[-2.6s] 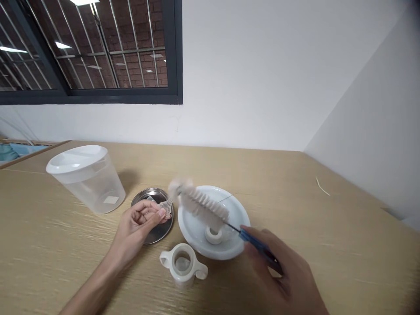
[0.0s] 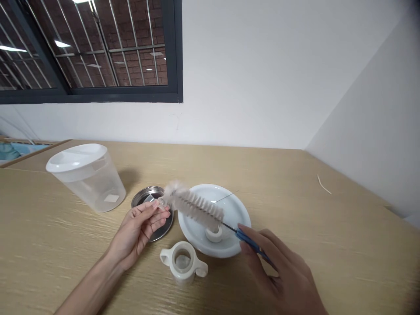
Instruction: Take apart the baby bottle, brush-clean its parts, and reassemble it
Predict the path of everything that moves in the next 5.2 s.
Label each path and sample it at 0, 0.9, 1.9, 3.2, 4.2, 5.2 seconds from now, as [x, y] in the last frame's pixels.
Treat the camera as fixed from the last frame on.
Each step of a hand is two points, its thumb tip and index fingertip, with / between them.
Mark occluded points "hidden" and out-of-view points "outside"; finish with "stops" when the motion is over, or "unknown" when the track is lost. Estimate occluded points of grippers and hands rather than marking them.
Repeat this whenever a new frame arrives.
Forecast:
bottle brush with white bristles and blue handle: [217, 220] [224, 216] [224, 219] [214, 226] [226, 217] [228, 217]
left hand: [159, 205]/[160, 206] [167, 217]/[157, 200] [163, 218]/[161, 211] [168, 216]/[158, 196] [165, 216]/[151, 199] [161, 211]/[153, 196]
right hand: [249, 246]/[240, 226] [251, 242]/[244, 225] [253, 241]/[245, 228] [248, 250]/[240, 233] [253, 245]/[247, 230] [255, 245]/[248, 230]

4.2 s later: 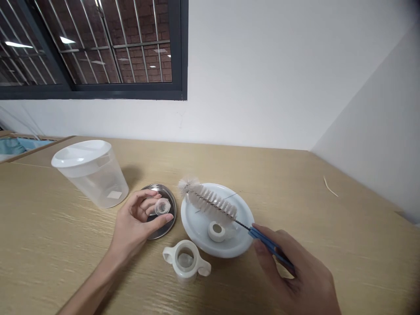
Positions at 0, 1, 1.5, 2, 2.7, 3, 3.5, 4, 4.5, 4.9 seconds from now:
clear silicone bottle nipple: [162, 207] [161, 204] [169, 204] stops
left hand: [169, 214]/[155, 196] [165, 209]/[157, 194] [167, 207]/[167, 196] [169, 207]/[169, 203] [167, 207]/[168, 202] [167, 207]/[165, 205] [168, 208]/[165, 208] stops

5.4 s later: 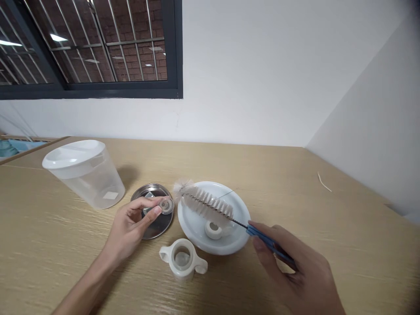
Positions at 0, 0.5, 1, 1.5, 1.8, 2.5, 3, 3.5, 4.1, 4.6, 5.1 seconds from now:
bottle brush with white bristles and blue handle: [227, 217] [229, 213] [224, 218] [226, 212] [219, 223] [221, 221] [221, 220] [213, 226] [227, 218] [215, 225] [225, 217]
clear silicone bottle nipple: [166, 206] [166, 206] [166, 206] [166, 206] [165, 206] [165, 205] [162, 201] [159, 201] [160, 201] [157, 200] [157, 199]
left hand: [163, 207]/[160, 208] [163, 207]/[160, 208] [161, 208]/[160, 207] [162, 208]/[160, 207] [162, 207]/[158, 206] [162, 206]/[159, 204] [160, 205]/[153, 200] [156, 204]/[149, 200] [157, 204]/[151, 200] [153, 203]/[145, 200] [153, 203]/[145, 201]
right hand: [256, 242]/[248, 228] [256, 240]/[249, 225] [254, 242]/[247, 227] [255, 241]/[248, 226] [252, 248]/[243, 231] [251, 247]/[243, 229] [250, 248]/[244, 232] [244, 254]/[234, 235] [257, 243]/[250, 229] [242, 251]/[234, 234] [254, 242]/[248, 228]

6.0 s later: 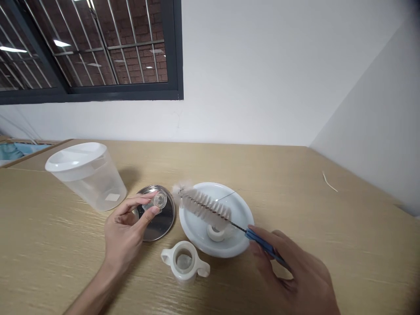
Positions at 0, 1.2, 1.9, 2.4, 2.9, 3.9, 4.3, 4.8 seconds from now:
bottle brush with white bristles and blue handle: [225, 219] [223, 221] [225, 217] [220, 224] [223, 222] [213, 232] [229, 222] [215, 229]
right hand: [256, 246]/[249, 231] [253, 250]/[247, 234] [255, 244]/[248, 230] [251, 250]/[245, 234] [251, 249]/[245, 235] [243, 257]/[233, 240] [258, 248]/[252, 234] [244, 256]/[235, 240]

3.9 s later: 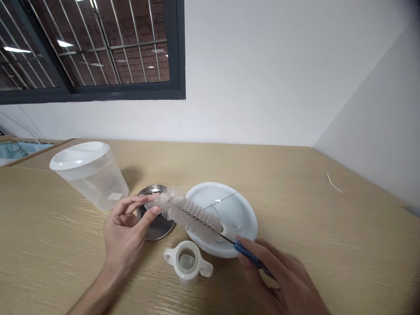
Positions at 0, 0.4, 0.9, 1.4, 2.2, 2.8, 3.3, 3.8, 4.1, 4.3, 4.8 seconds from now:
bottle brush with white bristles and blue handle: [216, 232] [232, 222] [219, 229] [230, 215] [227, 215] [228, 220] [229, 218] [230, 216] [230, 216] [228, 217] [230, 213]
left hand: [157, 205]/[143, 201] [160, 206]/[148, 198] [161, 208]/[147, 201] [156, 204]/[142, 198] [157, 204]/[144, 197] [158, 203]/[153, 193] [159, 202]/[156, 193] [161, 204]/[156, 191] stops
right hand: [247, 258]/[237, 241] [263, 248]/[256, 235] [248, 256]/[239, 240] [259, 244]/[254, 231] [253, 243]/[250, 230] [256, 249]/[251, 235] [254, 247]/[249, 234] [255, 242]/[251, 231] [255, 243]/[250, 232] [254, 245]/[249, 233] [254, 242]/[250, 230]

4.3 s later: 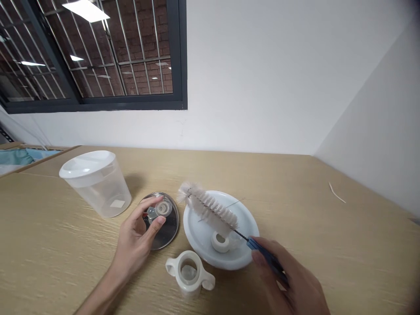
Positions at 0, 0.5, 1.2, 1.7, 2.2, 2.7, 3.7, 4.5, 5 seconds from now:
bottle brush with white bristles and blue handle: [230, 227] [232, 223] [233, 226] [275, 205] [259, 194] [266, 196] [298, 190] [295, 201] [300, 205]
clear silicone bottle nipple: [163, 208] [167, 211] [171, 214] [150, 243] [150, 271] [152, 267] [159, 234] [159, 219] [161, 218]
left hand: [165, 213]/[162, 199] [165, 214]/[161, 198] [166, 216]/[161, 198] [144, 235]/[172, 208] [151, 247]/[189, 233] [150, 255]/[187, 228] [146, 242]/[168, 209] [153, 208]/[163, 207] [157, 207]/[165, 211]
right hand: [256, 256]/[251, 243] [256, 252]/[252, 240] [258, 257]/[253, 244] [246, 246]/[257, 259] [207, 254]/[218, 249] [209, 251]/[227, 252] [259, 215]/[282, 228] [261, 223]/[284, 242] [265, 224]/[288, 244]

